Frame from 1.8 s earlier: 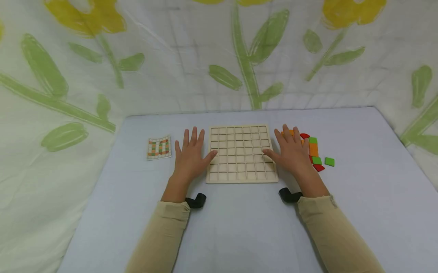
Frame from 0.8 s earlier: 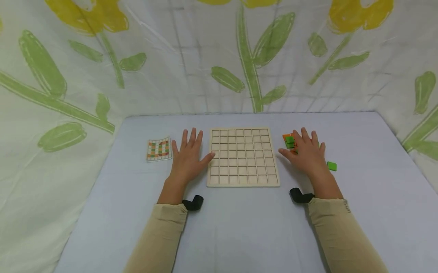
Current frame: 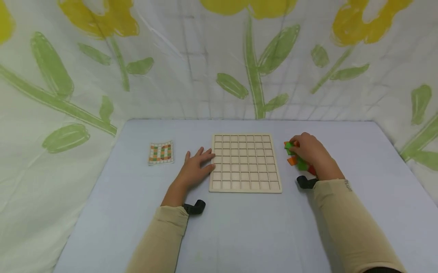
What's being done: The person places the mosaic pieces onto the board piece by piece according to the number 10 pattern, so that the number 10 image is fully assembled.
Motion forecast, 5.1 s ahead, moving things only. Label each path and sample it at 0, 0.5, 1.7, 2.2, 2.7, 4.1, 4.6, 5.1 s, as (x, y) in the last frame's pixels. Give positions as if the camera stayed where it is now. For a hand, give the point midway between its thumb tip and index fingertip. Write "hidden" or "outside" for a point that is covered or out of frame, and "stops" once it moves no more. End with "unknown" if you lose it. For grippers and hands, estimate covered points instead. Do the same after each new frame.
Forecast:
green square tile: (289, 145) (260, 140) (260, 153) stops
orange square tile: hidden hidden hidden (296, 143) (288, 135) (251, 146) stops
red quarter-circle tile: hidden (307, 148) (307, 148) (307, 148) (307, 148) (307, 148) (307, 147) (271, 141)
right hand: (287, 146) (259, 140) (275, 138) (292, 142) (284, 136) (287, 136) (305, 148) (270, 140)

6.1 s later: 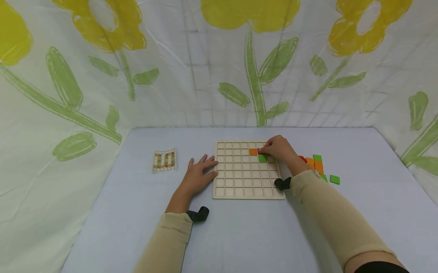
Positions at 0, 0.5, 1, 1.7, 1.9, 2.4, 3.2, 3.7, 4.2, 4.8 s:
orange square tile: (288, 151) (288, 151) (288, 151) (264, 166) stops
green square tile: (292, 158) (292, 158) (292, 158) (292, 158) (292, 158) (292, 158) (280, 161) (265, 173) stops
right hand: (260, 152) (281, 144) (284, 151) (262, 164) (261, 165) (277, 150) (276, 161) (262, 172) (263, 172) (295, 156)

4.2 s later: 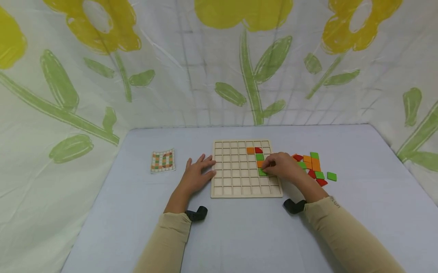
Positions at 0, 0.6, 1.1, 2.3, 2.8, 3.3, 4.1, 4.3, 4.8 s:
red quarter-circle tile: (298, 157) (296, 157) (295, 156) (263, 180) stops
orange square tile: (291, 165) (291, 165) (291, 165) (291, 165) (291, 165) (291, 165) (282, 162) (264, 170) (255, 181)
right hand: (260, 171) (292, 154) (291, 158) (262, 179) (264, 178) (294, 159) (277, 163) (262, 170) (252, 180)

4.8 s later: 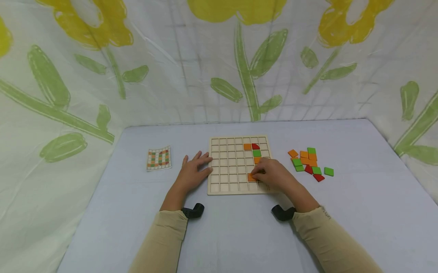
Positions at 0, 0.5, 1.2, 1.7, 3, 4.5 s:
red quarter-circle tile: (309, 169) (308, 168) (306, 166) (289, 156) (243, 175) (243, 177)
right hand: (249, 177) (284, 165) (301, 168) (284, 155) (237, 180) (280, 159)

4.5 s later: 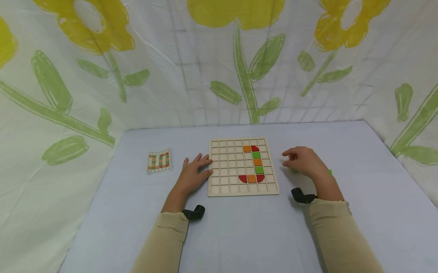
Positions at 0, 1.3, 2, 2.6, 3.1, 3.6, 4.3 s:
green square tile: hidden (261, 164) (242, 171) stops
orange square tile: hidden hidden (292, 161) (292, 161) (292, 161) (289, 160) (275, 157)
right hand: (279, 160) (260, 162) (239, 170) (242, 168) (284, 157) (285, 161) (272, 156)

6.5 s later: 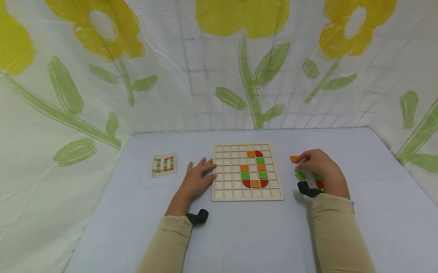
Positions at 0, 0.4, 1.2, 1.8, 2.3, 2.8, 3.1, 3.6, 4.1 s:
green square tile: (300, 175) (297, 173) (248, 157) (243, 161) stops
red quarter-circle tile: (320, 185) (320, 185) (320, 185) (320, 185) (320, 184) (320, 184) (319, 182) (280, 167) (250, 152)
right hand: (292, 165) (293, 175) (247, 157) (241, 160) (266, 162) (313, 186) (313, 187) (279, 168) (251, 152)

